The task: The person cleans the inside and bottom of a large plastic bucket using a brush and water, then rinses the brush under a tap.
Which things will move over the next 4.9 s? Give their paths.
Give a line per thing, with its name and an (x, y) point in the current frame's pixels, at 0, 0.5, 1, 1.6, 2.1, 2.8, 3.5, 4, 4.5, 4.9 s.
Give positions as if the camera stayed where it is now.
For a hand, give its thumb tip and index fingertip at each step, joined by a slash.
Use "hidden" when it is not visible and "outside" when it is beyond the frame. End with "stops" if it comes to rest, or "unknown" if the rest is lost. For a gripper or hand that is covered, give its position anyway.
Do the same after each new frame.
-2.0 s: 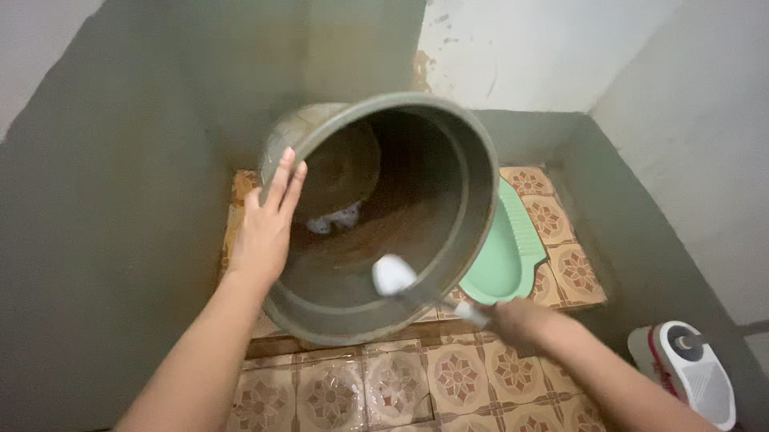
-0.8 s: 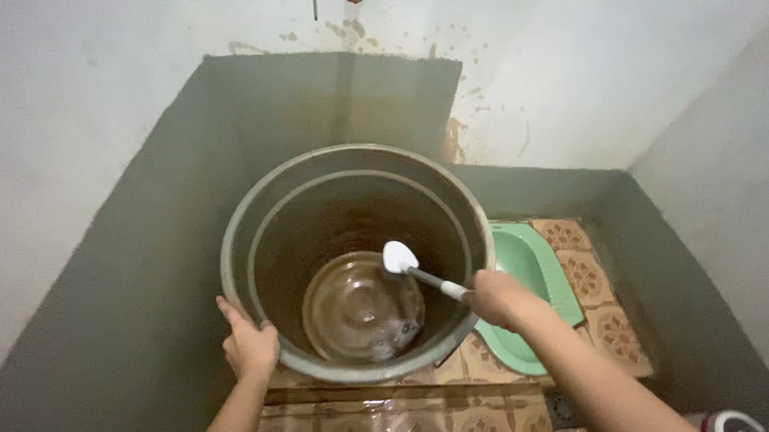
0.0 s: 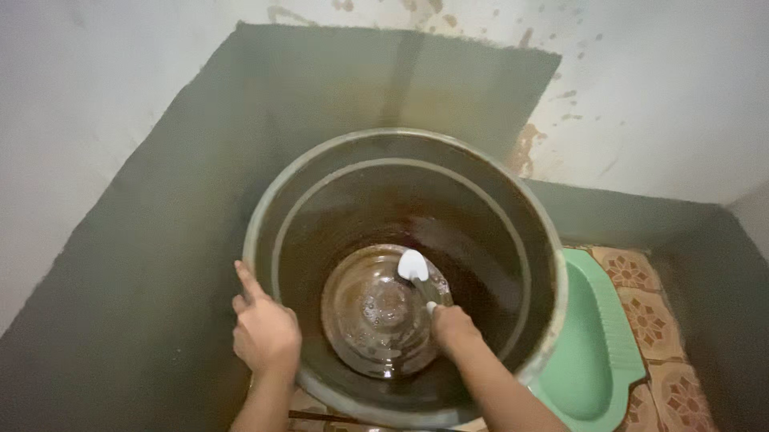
white and grey long-handled scrub brush: (424, 292) (389, 285) (368, 298) (377, 291) (383, 284) (398, 286) (371, 322) (369, 313) (382, 322) (382, 322)
left hand: (273, 306)/(233, 265) (284, 311)/(248, 261) (291, 305)/(255, 260) (292, 304)/(256, 258) (288, 299)/(262, 253) (291, 284)/(262, 250) (294, 285)/(259, 250) (295, 285)/(258, 246) (354, 281)/(309, 231) (358, 280)/(302, 230)
right hand: (436, 319)/(441, 320) (425, 324)/(425, 326) (398, 332)/(400, 330) (393, 329)/(389, 327) (423, 319)/(420, 314) (418, 323)/(423, 329) (389, 341)/(393, 338) (381, 345)/(400, 321) (415, 306)/(474, 252) (420, 303)/(476, 253)

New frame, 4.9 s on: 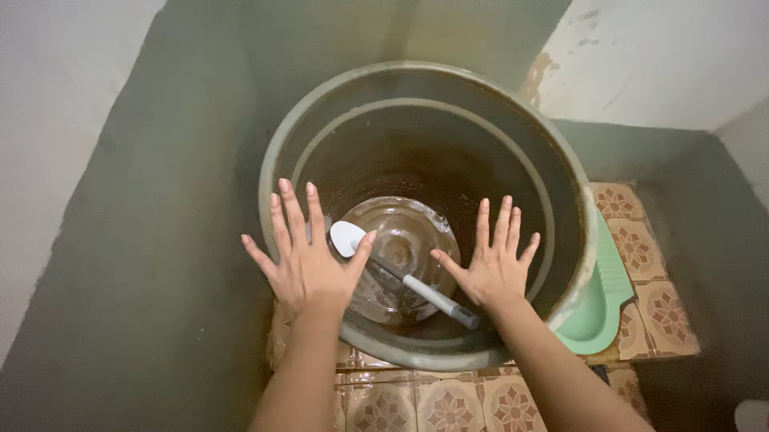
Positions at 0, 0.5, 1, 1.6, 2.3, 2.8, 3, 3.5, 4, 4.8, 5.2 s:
white and grey long-handled scrub brush: (400, 275) (400, 275) (400, 275) (394, 278) (417, 251) (436, 264) (413, 288) (443, 258) (397, 272) (383, 251) (389, 256)
left hand: (373, 236)/(307, 187) (378, 242)/(307, 187) (383, 250)/(307, 187) (331, 234)/(285, 207) (320, 229)/(284, 211) (318, 230)/(282, 212) (320, 232)/(284, 212) (321, 232)/(285, 214) (319, 230)/(284, 212) (316, 228)/(280, 208) (316, 224)/(281, 205)
right hand: (435, 254)/(490, 198) (436, 255)/(484, 192) (452, 260)/(506, 181) (429, 299)/(444, 271) (442, 275)/(448, 274) (466, 279)/(475, 284) (467, 301)/(467, 301) (464, 277)/(472, 284) (437, 294)/(440, 298) (425, 289)/(407, 275) (427, 292)/(428, 290)

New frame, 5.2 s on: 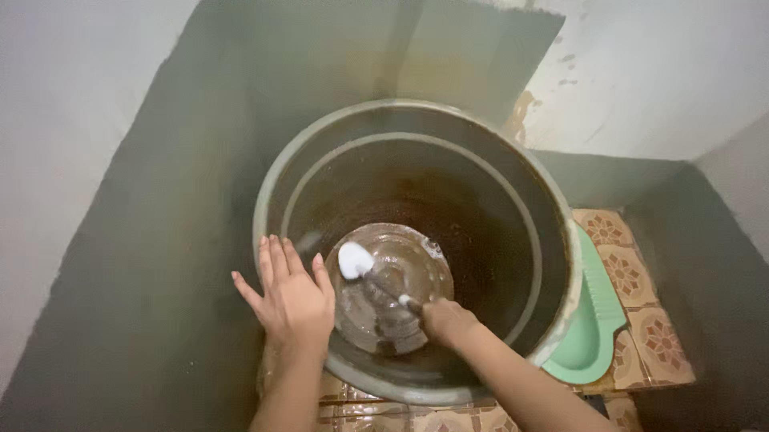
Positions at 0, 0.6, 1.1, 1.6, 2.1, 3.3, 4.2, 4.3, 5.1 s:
white and grey long-handled scrub brush: (386, 286) (418, 305) (464, 227) (401, 210) (381, 212) (412, 162) (377, 219) (390, 179) (365, 181)
left hand: (314, 259)/(281, 240) (307, 268)/(277, 250) (314, 232)/(278, 210) (280, 240)/(233, 201) (308, 319)/(281, 270) (304, 326)/(277, 288) (292, 341)/(270, 297) (295, 346)/(274, 301) (261, 257)/(221, 187)
right hand: (424, 321)/(425, 319) (455, 318)/(459, 328) (522, 260)/(531, 272) (431, 263)/(439, 255) (419, 254)/(422, 258) (480, 241)/(476, 208) (459, 286)/(447, 244) (456, 257)/(448, 224) (447, 229)/(436, 209)

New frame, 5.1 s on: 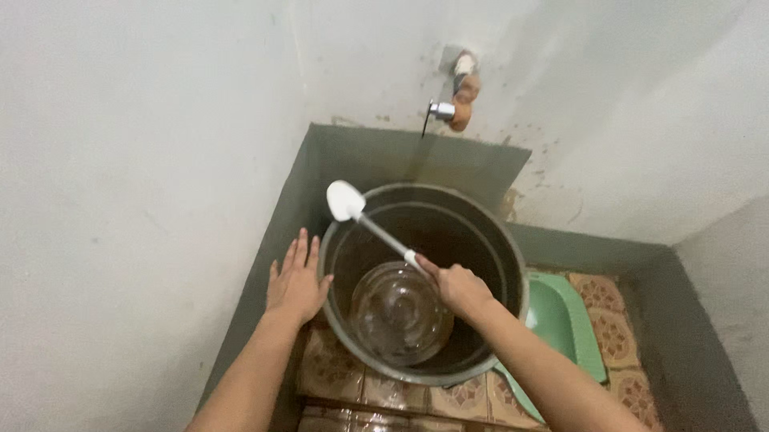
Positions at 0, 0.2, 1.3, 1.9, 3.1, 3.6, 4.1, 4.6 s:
white and grey long-handled scrub brush: (388, 239) (410, 229) (362, 281) (378, 303) (378, 380) (355, 357) (365, 348) (387, 359)
left hand: (329, 276)/(314, 237) (321, 281)/(304, 241) (309, 303)/(281, 266) (313, 338)/(281, 293) (290, 380)/(262, 330) (291, 397)/(271, 342) (289, 404)/(268, 346) (293, 403)/(270, 348)
right hand: (432, 273)/(428, 260) (434, 268)/(428, 246) (408, 328)/(397, 303) (423, 346)/(412, 322) (434, 428)/(411, 392) (406, 407)/(389, 372) (406, 392)/(390, 358) (432, 412)/(422, 377)

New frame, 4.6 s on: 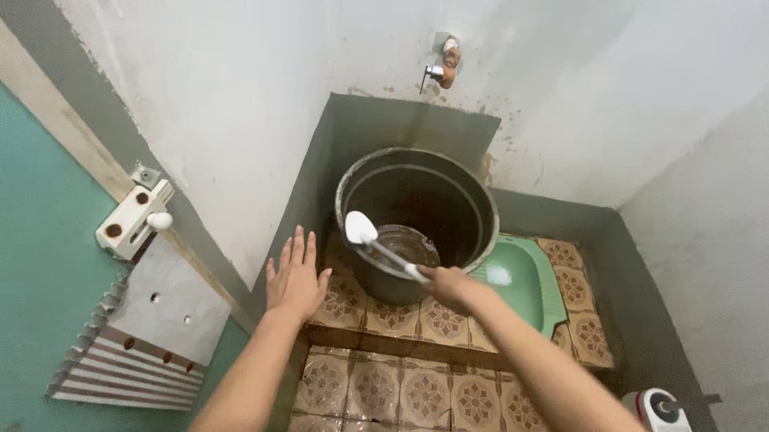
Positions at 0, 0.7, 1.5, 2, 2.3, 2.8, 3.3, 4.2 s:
white and grey long-handled scrub brush: (392, 254) (374, 246) (372, 235) (504, 307) (445, 318) (471, 320) (501, 291) (525, 260)
left hand: (326, 271)/(309, 233) (329, 271)/(310, 234) (329, 280)/(305, 242) (346, 276)/(323, 241) (356, 278)/(332, 242) (355, 277)/(331, 241) (358, 262)/(336, 227) (366, 232)/(343, 201)
right hand: (425, 287)/(417, 271) (410, 282)/(397, 262) (402, 268)/(388, 247) (547, 358)/(537, 333) (502, 373)/(486, 344) (524, 366)/(513, 342) (539, 329)/(531, 312) (559, 289)/(549, 274)

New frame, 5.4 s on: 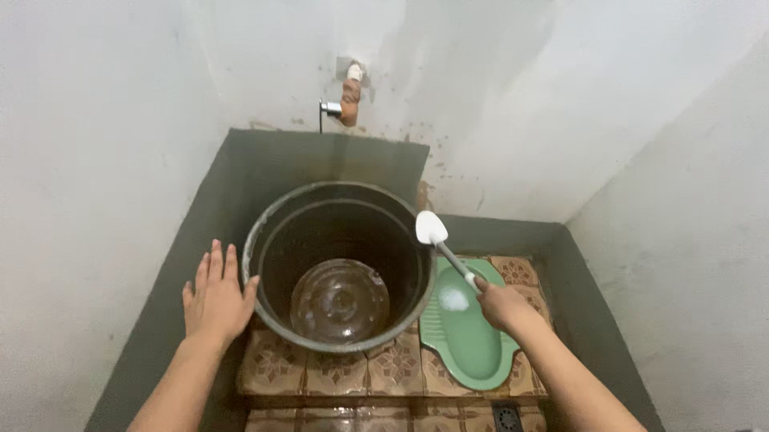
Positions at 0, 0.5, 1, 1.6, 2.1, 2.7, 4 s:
white and grey long-handled scrub brush: (455, 260) (414, 227) (421, 239) (412, 255) (420, 255) (436, 252) (393, 218)
left hand: (254, 275)/(228, 244) (253, 266)/(235, 235) (263, 279)/(249, 249) (276, 307)/(261, 291) (269, 297)/(257, 294) (267, 302)/(243, 312) (247, 240)/(220, 216)
right hand: (481, 294)/(475, 275) (427, 255)/(427, 249) (442, 268)/(442, 253) (443, 280)/(449, 258) (452, 276)/(463, 257) (470, 281)/(483, 260) (397, 240)/(399, 241)

